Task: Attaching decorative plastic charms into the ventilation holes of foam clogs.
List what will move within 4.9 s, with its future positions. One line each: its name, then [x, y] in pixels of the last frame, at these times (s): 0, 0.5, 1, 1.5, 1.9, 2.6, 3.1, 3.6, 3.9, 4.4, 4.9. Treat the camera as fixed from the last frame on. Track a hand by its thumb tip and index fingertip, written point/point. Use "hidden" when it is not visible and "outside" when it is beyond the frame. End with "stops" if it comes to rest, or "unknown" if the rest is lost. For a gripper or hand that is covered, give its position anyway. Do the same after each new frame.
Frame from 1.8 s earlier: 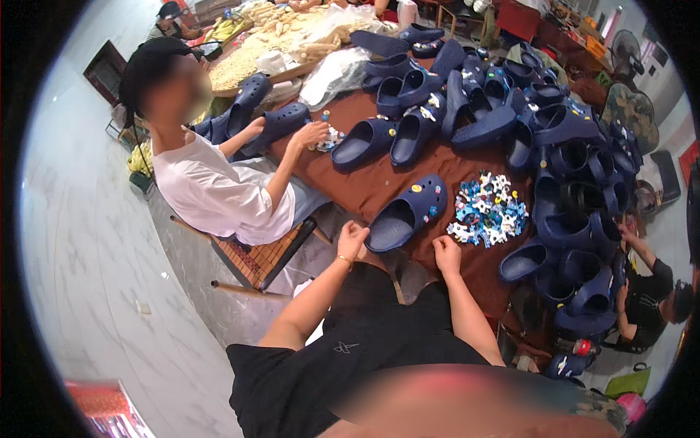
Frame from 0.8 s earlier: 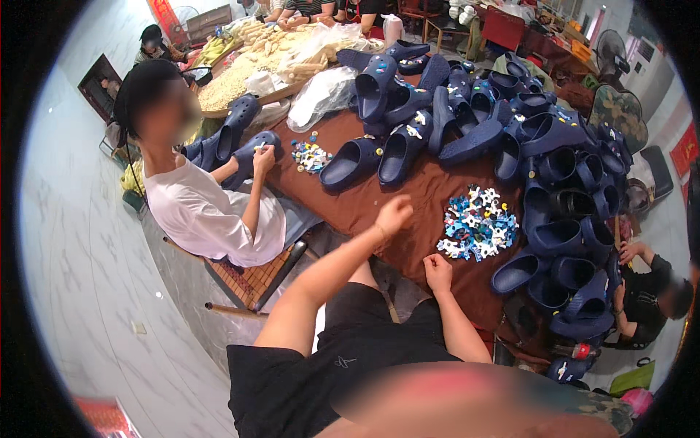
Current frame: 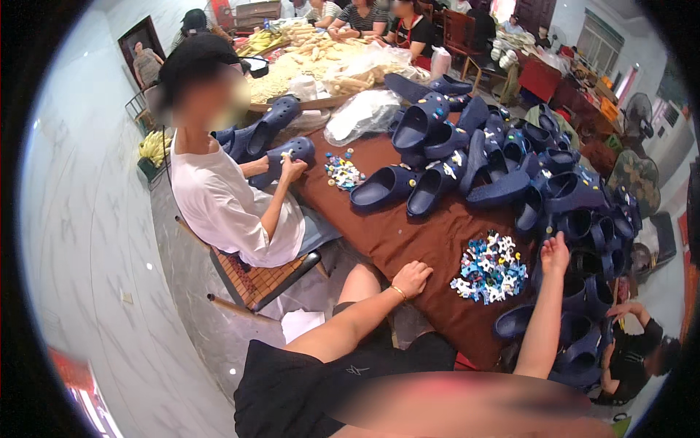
navy foam clog with yellow charms: [575, 193] [575, 193] [575, 193] [575, 193] [575, 193] [575, 193] [575, 191] [569, 184] [467, 232] [425, 265] [425, 257]
left hand: [425, 281]/[432, 271] [425, 281]/[432, 271] [425, 278]/[431, 272] [423, 279]/[431, 271] [423, 279]/[430, 272] [425, 281]/[431, 271] [425, 281]/[431, 271] [425, 278]/[431, 270] [422, 261]/[418, 244] [401, 269]/[413, 254] [425, 273]/[422, 270]
right hand: [560, 233]/[555, 236] [574, 210]/[567, 231] [558, 225]/[555, 227] [596, 261]/[601, 258] [574, 222]/[589, 224] [552, 197]/[569, 212] [550, 191]/[567, 208] [553, 203]/[565, 204] [461, 277]/[476, 260] [463, 294]/[464, 289] [460, 280]/[462, 277]

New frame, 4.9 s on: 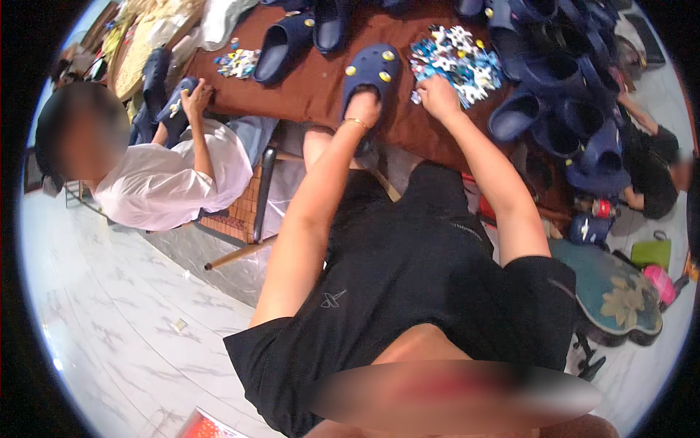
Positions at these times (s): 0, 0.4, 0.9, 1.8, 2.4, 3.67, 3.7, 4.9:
navy foam clog with yellow charms: [370, 85] [377, 92] [379, 97] [372, 103] [377, 103] [375, 99] [374, 99] outside
small blue and white plastic charm: hidden hidden [413, 44] [373, 66] [377, 67] [374, 65] [373, 65] hidden
left hand: [377, 102]/[374, 101] [383, 115]/[380, 113] [381, 114]/[380, 108] [383, 116]/[381, 114] [384, 114]/[382, 110] [375, 148]/[372, 133] [375, 149]/[372, 132] [379, 144]/[375, 121]
right hand: [423, 92]/[423, 87] [418, 88]/[420, 87] [420, 46]/[416, 40] [380, 68]/[375, 65] [382, 68]/[378, 66] [434, 122]/[430, 117] [434, 124]/[431, 119] [563, 59]/[564, 54]

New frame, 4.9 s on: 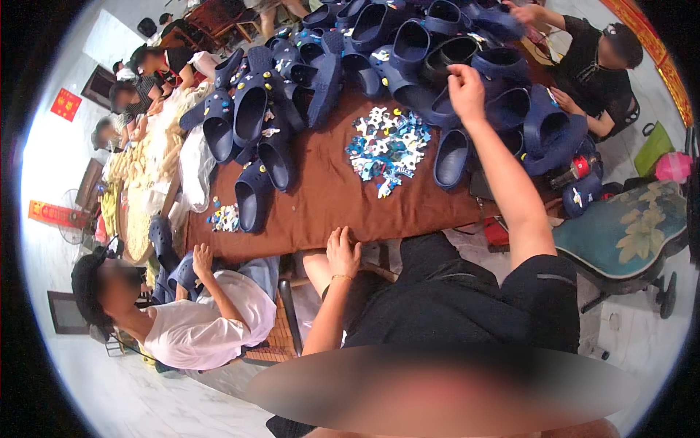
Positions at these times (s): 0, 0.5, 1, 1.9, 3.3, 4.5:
navy foam clog with pastel charms: [411, 44] [411, 44] [376, 64] [334, 210] [341, 216] [344, 212]
left hand: [359, 245]/[347, 229] [368, 252]/[350, 230] [367, 250]/[350, 229] [341, 223]/[339, 217] [350, 224]/[347, 212] [344, 228]/[345, 230]
right hand: [453, 80]/[452, 74] [419, 73]/[417, 53] [385, 87]/[377, 76] [382, 216]/[377, 214] [353, 194]/[347, 187] [373, 155]/[368, 149]

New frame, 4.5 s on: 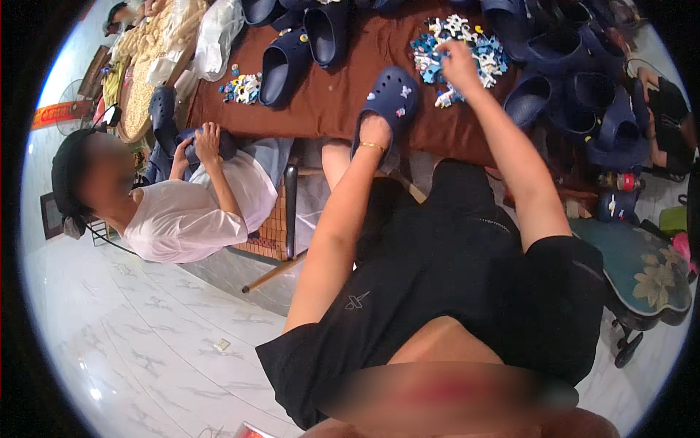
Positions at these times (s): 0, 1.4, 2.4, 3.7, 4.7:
right hand: [444, 59]/[440, 51] [451, 51]/[449, 47] [433, 26]/[427, 20] [404, 86]/[393, 81] [394, 70]/[395, 58]

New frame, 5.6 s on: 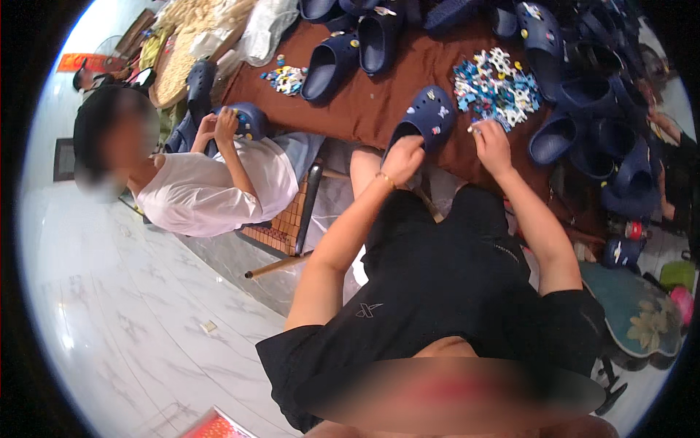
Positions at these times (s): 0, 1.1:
navy foam clog with pastel charms: [423, 124] [300, 39]
left hand: [423, 154]/[422, 143] [382, 93]/[371, 78]

